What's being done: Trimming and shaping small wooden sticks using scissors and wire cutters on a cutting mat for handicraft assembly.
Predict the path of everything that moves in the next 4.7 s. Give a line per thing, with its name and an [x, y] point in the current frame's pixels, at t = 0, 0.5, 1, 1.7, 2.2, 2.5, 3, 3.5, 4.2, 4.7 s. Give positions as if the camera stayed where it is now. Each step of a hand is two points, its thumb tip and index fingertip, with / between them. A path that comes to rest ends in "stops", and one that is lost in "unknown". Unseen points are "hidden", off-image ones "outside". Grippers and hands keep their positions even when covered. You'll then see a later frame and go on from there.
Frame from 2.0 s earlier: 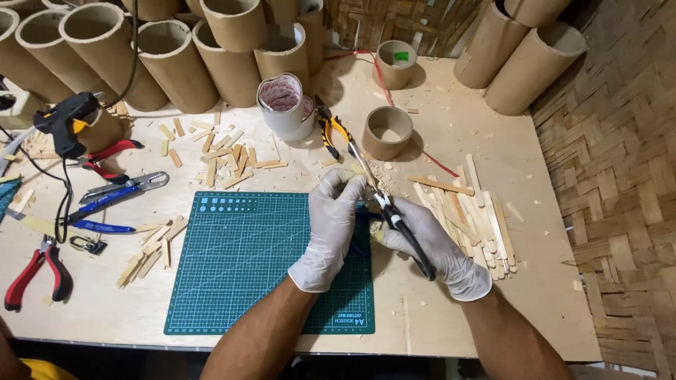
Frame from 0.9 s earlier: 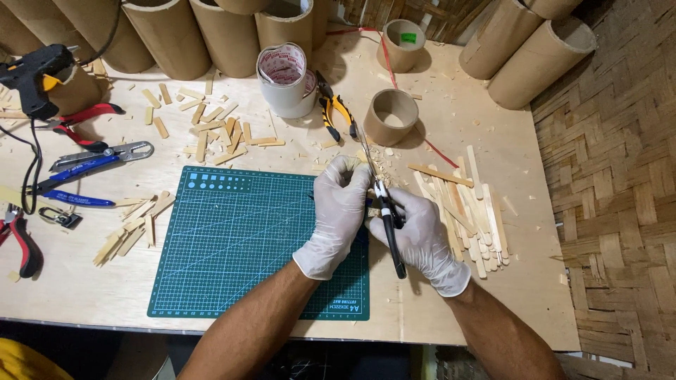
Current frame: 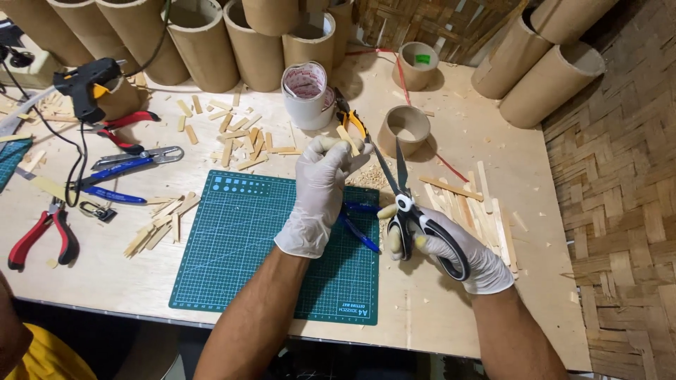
black and white scissors: [405, 205] [394, 212] [397, 216] [399, 206] [397, 207] [397, 206] [395, 204] [407, 207] [402, 218] [385, 223]
small wooden stick piece: [348, 140] [357, 142] [357, 146] [375, 160] [377, 162] [378, 162] [377, 161] [376, 160] [379, 185] [381, 183]
left hand: [353, 144]/[346, 149] [358, 144]/[354, 133] [359, 145]/[357, 137] [383, 170]/[383, 164] [383, 168]/[385, 165] [386, 169]/[385, 168] [386, 168]/[386, 166] [369, 155]/[389, 156] [397, 181]/[375, 201] [400, 182]/[381, 200]
right hand: [412, 244]/[379, 213] [413, 244]/[370, 224] [418, 246]/[373, 228] [402, 234]/[385, 230] [399, 244]/[392, 239] [392, 236]/[388, 233] [380, 221]/[380, 218] [416, 235]/[409, 234] [428, 248]/[387, 243] [392, 257]/[392, 241]

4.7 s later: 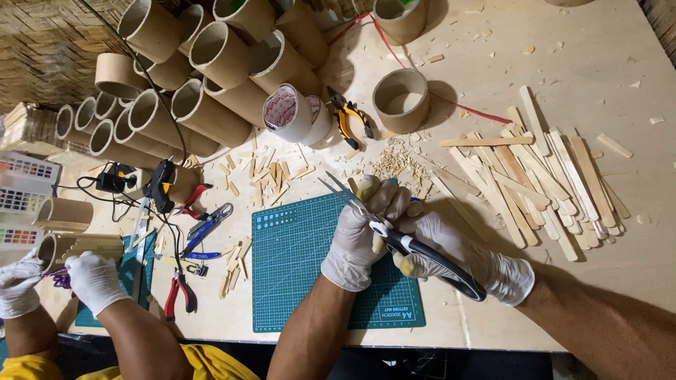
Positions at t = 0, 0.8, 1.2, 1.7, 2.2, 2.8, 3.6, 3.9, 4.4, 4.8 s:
black and white scissors: [380, 228] [378, 234] [376, 234] [380, 233] [381, 223] [448, 156] [462, 161] [440, 180] [450, 152] [456, 153]
small wooden stick piece: [356, 191] [351, 203] [348, 200] [350, 200] [350, 188] [363, 176] [405, 184] [406, 185] [418, 187] [425, 180]
left hand: [376, 183]/[366, 207] [361, 196]/[354, 214] [347, 188]/[356, 214] [356, 187]/[360, 211] [362, 188]/[354, 205] [374, 177]/[370, 178] [406, 188]/[401, 196] [405, 190]/[400, 196] [418, 190]/[413, 195] [423, 197]/[423, 187]
right hand: [395, 264]/[397, 243] [406, 274]/[379, 263] [395, 272]/[377, 235] [398, 287]/[380, 234] [401, 276]/[379, 234] [408, 203]/[418, 163] [420, 183]/[446, 152] [417, 186]/[440, 159] [430, 178]/[437, 148] [429, 173]/[450, 148]

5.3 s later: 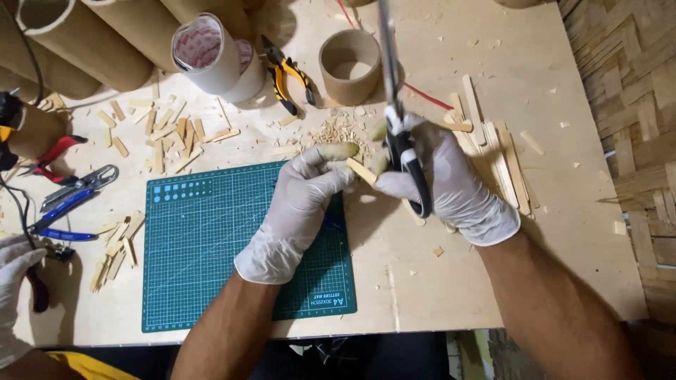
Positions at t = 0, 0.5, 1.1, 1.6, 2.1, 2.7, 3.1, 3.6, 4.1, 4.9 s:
black and white scissors: [395, 122] [372, 142] [410, 115] [366, 145] [404, 125] [425, 109] [381, 141] [380, 150] [391, 148] [385, 169]
small wooden stick piece: [361, 171] [360, 161] [368, 185] [351, 202] [370, 179] [378, 171] [354, 199] [346, 201] [342, 190] [358, 192]
left hand: [360, 173]/[353, 152] [369, 165]/[349, 153] [384, 196]/[376, 188] [356, 212]/[346, 186] [362, 191]/[370, 185] [379, 195]/[368, 179] [351, 200]/[348, 185] [334, 190]/[333, 198] [329, 184]/[326, 195] [350, 200]/[343, 188]
right hand: [369, 189]/[376, 140] [370, 171]/[371, 140] [379, 184]/[378, 142] [367, 219]/[352, 176] [376, 179]/[380, 144] [378, 175]/[393, 135] [357, 208]/[358, 163] [354, 206]/[353, 165] [355, 194]/[362, 151] [369, 188]/[374, 153]

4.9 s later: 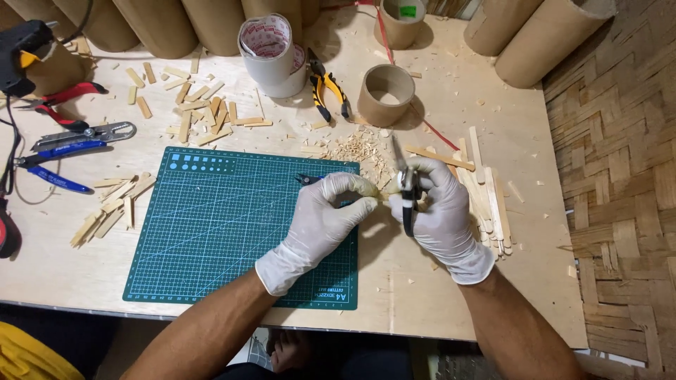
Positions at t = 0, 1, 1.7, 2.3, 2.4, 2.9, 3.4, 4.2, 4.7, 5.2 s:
black and white scissors: [407, 183] [407, 175] [404, 184] [368, 193] [361, 193] [370, 194] [366, 195] [368, 193] [367, 191] [366, 187]
small wooden stick piece: [382, 197] [379, 193] [364, 184] [318, 151] [316, 149] [312, 148] [318, 150] [292, 139] [296, 138] [287, 134]
left hand: [378, 201]/[373, 190] [374, 200]/[373, 188] [366, 185]/[366, 185] [321, 157]/[322, 175] [318, 156]/[325, 172] [317, 153]/[324, 170] [327, 154]/[329, 167] [291, 138]/[299, 147] [295, 138]/[305, 142] [290, 135]/[297, 147]
right hand: [388, 197]/[401, 167] [375, 195]/[394, 155] [371, 208]/[390, 152] [362, 228]/[358, 201] [357, 233]/[348, 198] [375, 210]/[353, 201] [360, 237]/[354, 206] [369, 233]/[364, 191] [365, 232]/[362, 187] [365, 231]/[368, 181]

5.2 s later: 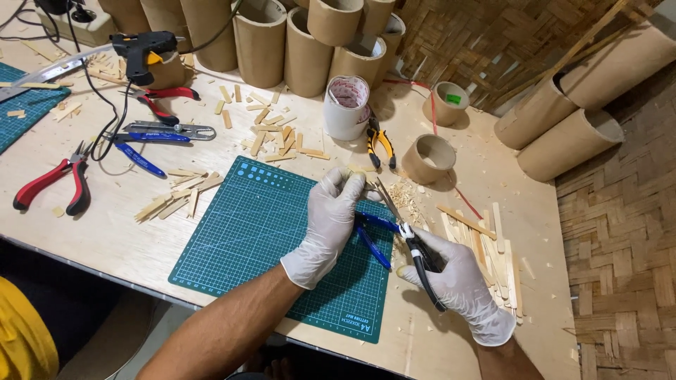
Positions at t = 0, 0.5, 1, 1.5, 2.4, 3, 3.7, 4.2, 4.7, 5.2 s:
black and white scissors: [407, 233] [446, 220] [465, 245] [467, 254] [446, 256] [464, 246] [459, 239] [465, 237] [459, 230] [452, 243]
small wooden stick piece: [361, 171] [381, 192] [413, 230] [416, 233] [419, 239] [410, 231] [423, 244] [420, 238] [400, 220] [413, 233]
left hand: [364, 173]/[367, 183] [382, 197]/[383, 203] [418, 236]/[415, 239] [420, 240]/[416, 242] [418, 243]/[416, 244] [410, 236]/[407, 240] [424, 246]/[423, 243] [422, 242]/[421, 243] [406, 229]/[407, 230] [416, 240]/[417, 243]
right hand: [399, 272]/[407, 228] [417, 248]/[430, 219] [419, 247]/[449, 227] [418, 247]/[451, 231] [409, 249]/[435, 236] [422, 246]/[459, 224] [426, 245]/[451, 227] [426, 244]/[448, 222] [421, 242]/[446, 216] [418, 249]/[441, 222]

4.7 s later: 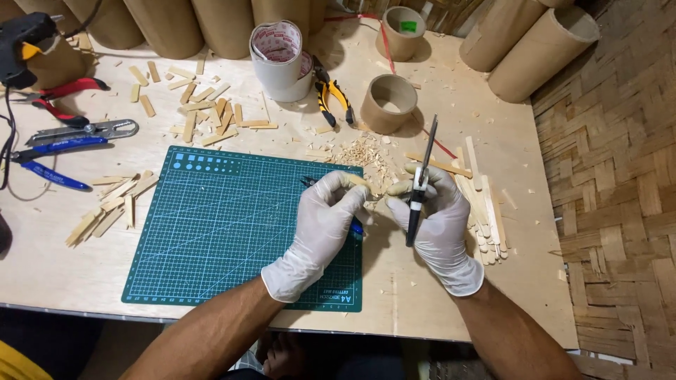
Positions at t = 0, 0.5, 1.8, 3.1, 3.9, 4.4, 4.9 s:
black and white scissors: [420, 182] [414, 197] [385, 182] [377, 248] stops
small wooden stick piece: [358, 182] [375, 193] [288, 135] [309, 143] [311, 145] [318, 148] [322, 153]
blue-handled wire cutters: [336, 203] [336, 203] [336, 203] [347, 174] [345, 179] [351, 183] [358, 182]
left hand: [366, 191]/[368, 192] [379, 200]/[381, 203] [292, 135]/[290, 138] [303, 145]/[305, 147] [307, 145]/[307, 153] [316, 150]/[317, 155] [319, 153]/[320, 161]
right hand: [386, 200]/[409, 166] [384, 209]/[404, 174] [389, 224]/[402, 177] [352, 187]/[357, 152] [347, 185]/[354, 157] [351, 192]/[360, 160] [357, 187]/[368, 162]

